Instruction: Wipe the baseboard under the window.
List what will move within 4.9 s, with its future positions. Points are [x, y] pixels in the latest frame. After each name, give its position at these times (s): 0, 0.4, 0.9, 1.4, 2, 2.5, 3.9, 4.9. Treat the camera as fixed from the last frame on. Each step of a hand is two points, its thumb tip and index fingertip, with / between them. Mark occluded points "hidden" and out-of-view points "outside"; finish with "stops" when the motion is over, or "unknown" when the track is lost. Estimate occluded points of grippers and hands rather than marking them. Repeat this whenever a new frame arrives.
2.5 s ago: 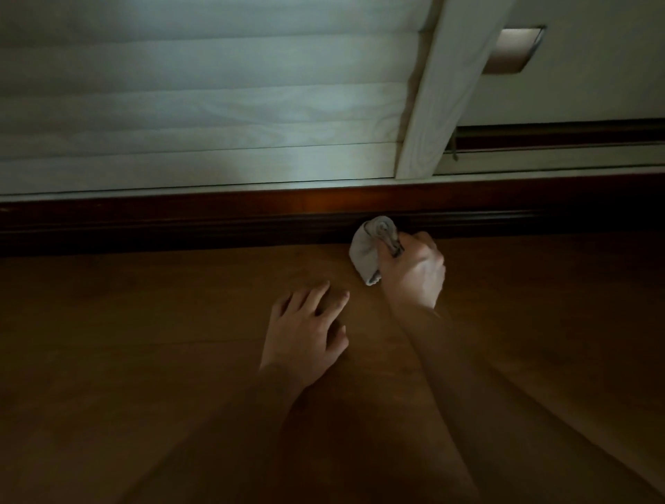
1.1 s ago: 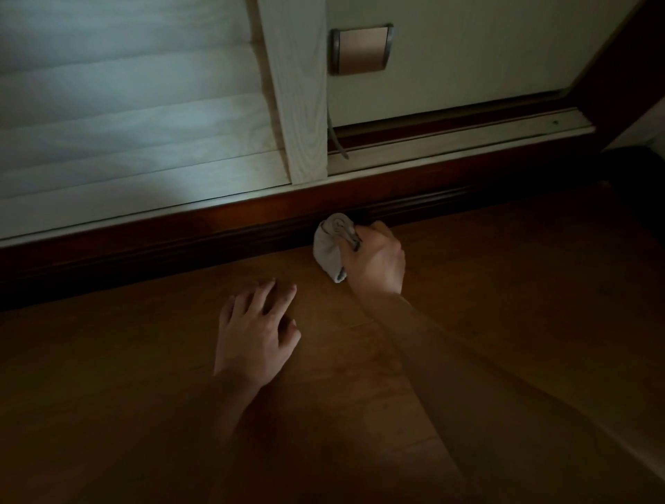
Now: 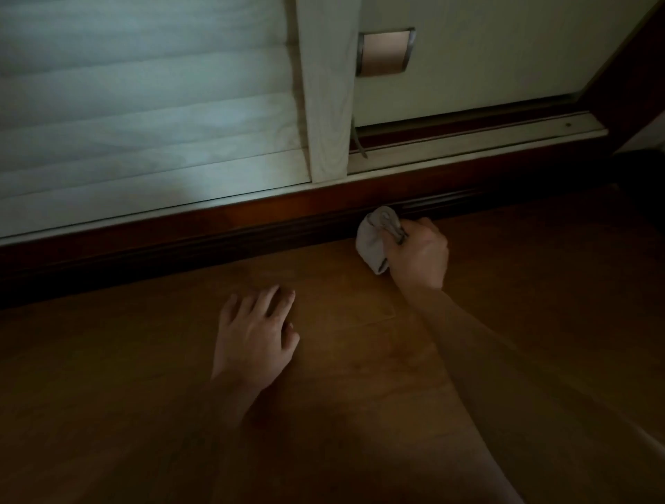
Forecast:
folded light grey cloth: [377, 238] [308, 251] [285, 257] [389, 234] [386, 235] [407, 232] [473, 217] [419, 227]
left hand: [290, 327]/[286, 294] [257, 346]/[255, 305] [263, 347]/[258, 308] [379, 323]/[364, 278] [391, 319]/[369, 278] [391, 319]/[369, 280] [392, 311]/[369, 277] [388, 313]/[367, 278]
right hand: [388, 230]/[396, 243] [314, 247]/[326, 248] [293, 250]/[306, 251] [400, 230]/[409, 237] [394, 228]/[404, 231] [418, 227]/[426, 233] [490, 213]/[494, 222] [431, 222]/[438, 230]

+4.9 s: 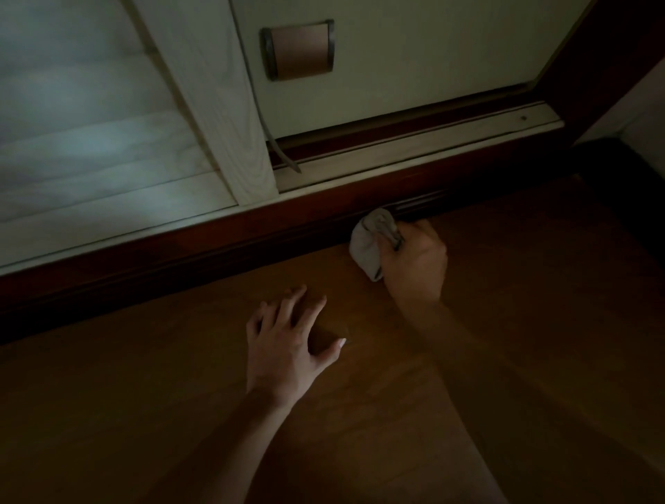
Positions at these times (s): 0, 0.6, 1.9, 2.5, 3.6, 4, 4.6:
folded light grey cloth: [371, 241] [415, 229] [421, 226] [472, 211] [449, 218] [509, 199] [534, 191]
left hand: [341, 341]/[319, 301] [367, 318]/[347, 282] [407, 298]/[393, 265] [428, 285]/[417, 251] stops
right hand: [383, 236]/[391, 243] [428, 224]/[434, 229] [431, 220]/[438, 226] [488, 205]/[490, 213] [462, 213]/[465, 217] [524, 192]/[526, 204] [554, 183]/[555, 199]

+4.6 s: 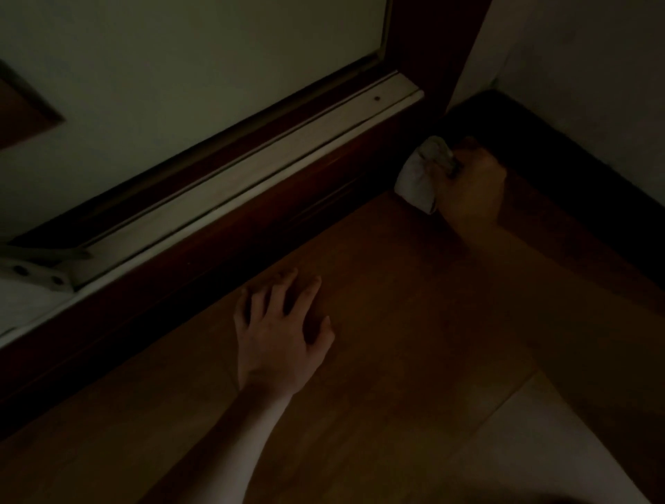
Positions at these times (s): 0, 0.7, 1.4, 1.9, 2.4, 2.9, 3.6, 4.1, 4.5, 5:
folded light grey cloth: [421, 174] [364, 212] [359, 215] [423, 173] [425, 172] [463, 145] [433, 161] [561, 213] [525, 173] [478, 130]
left hand: [326, 320]/[312, 281] [327, 320]/[313, 284] [355, 305]/[355, 264] [354, 296]/[361, 260] [354, 296]/[361, 259] [353, 294]/[359, 259] [368, 296]/[375, 260] [432, 286]/[457, 258] [426, 290]/[455, 262] [424, 290]/[446, 265]
right hand: [436, 160]/[445, 176] [377, 202]/[384, 209] [372, 206]/[376, 203] [441, 167]/[444, 173] [438, 162]/[443, 181] [477, 134]/[477, 155] [443, 151]/[442, 167] [576, 207]/[587, 212] [540, 169]/[544, 180] [486, 125]/[489, 133]

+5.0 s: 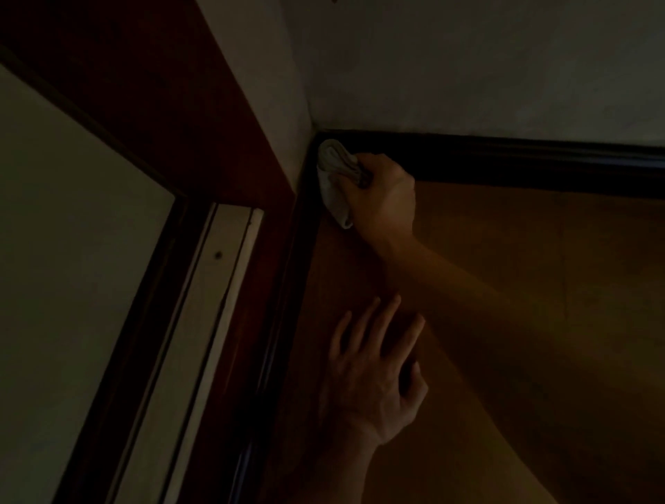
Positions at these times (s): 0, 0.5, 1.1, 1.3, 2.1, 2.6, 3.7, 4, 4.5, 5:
folded light grey cloth: [337, 180] [341, 199] [334, 207] [352, 186] [387, 179] [449, 187] [378, 177] [433, 184] [464, 187] [419, 182]
right hand: [340, 173]/[347, 173] [344, 190]/[347, 181] [332, 203]/[334, 194] [355, 178]/[359, 181] [403, 167]/[413, 187] [457, 173]/[472, 192] [385, 169]/[404, 181] [445, 174]/[464, 188] [476, 177]/[495, 192] [426, 173]/[449, 186]

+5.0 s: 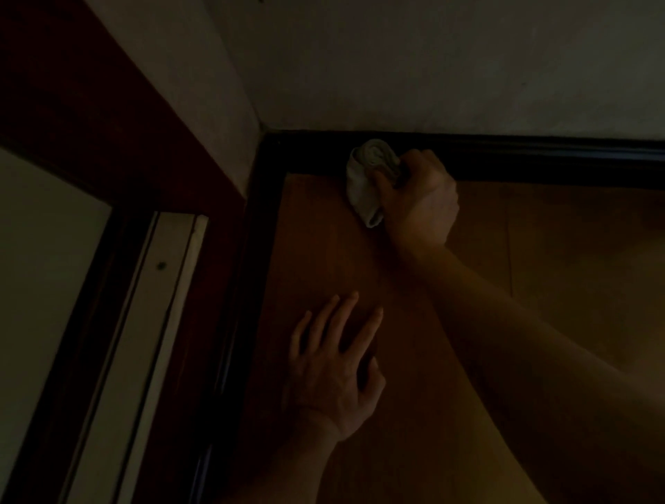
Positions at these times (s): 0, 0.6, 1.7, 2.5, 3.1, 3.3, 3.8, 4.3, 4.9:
folded light grey cloth: [369, 180] [453, 182] [430, 182] [526, 185] [489, 185] [493, 186] [435, 183] [566, 190] [577, 188]
left hand: [374, 364]/[377, 311] [373, 362]/[376, 309] [371, 361]/[375, 305] [451, 329]/[435, 279] [469, 328]/[445, 282] [470, 327]/[446, 281] [468, 327]/[445, 282] [493, 313]/[469, 269] [503, 309]/[474, 269]
right hand: [375, 171]/[398, 183] [464, 175]/[484, 188] [437, 175]/[457, 187] [538, 178]/[559, 183] [503, 179]/[520, 182] [507, 180]/[525, 185] [444, 176]/[464, 182] [582, 184]/[603, 192] [591, 182]/[612, 185]

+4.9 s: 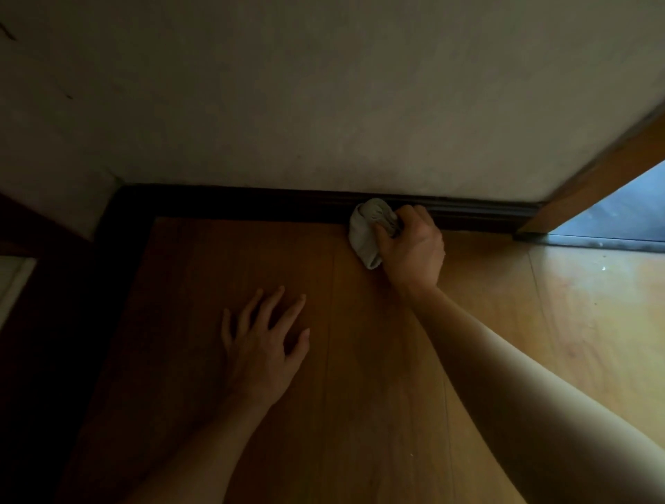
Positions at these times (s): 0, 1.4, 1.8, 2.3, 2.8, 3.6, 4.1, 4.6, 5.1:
folded light grey cloth: [370, 231] [299, 228] [388, 233] [387, 233] [438, 235] [421, 234] [449, 236] [459, 235] [459, 235]
left hand: [309, 329]/[301, 296] [308, 330]/[302, 293] [320, 321]/[314, 284] [334, 324]/[329, 292] [339, 322]/[329, 294] [348, 322]/[338, 286] [385, 325]/[371, 287] [409, 318]/[400, 282] [408, 321]/[396, 287]
right hand: [377, 226]/[393, 229] [302, 223]/[321, 225] [399, 227]/[408, 223] [396, 224]/[407, 221] [452, 227]/[462, 222] [430, 228]/[439, 228] [461, 229]/[472, 226] [471, 226]/[481, 224] [469, 228]/[481, 223]

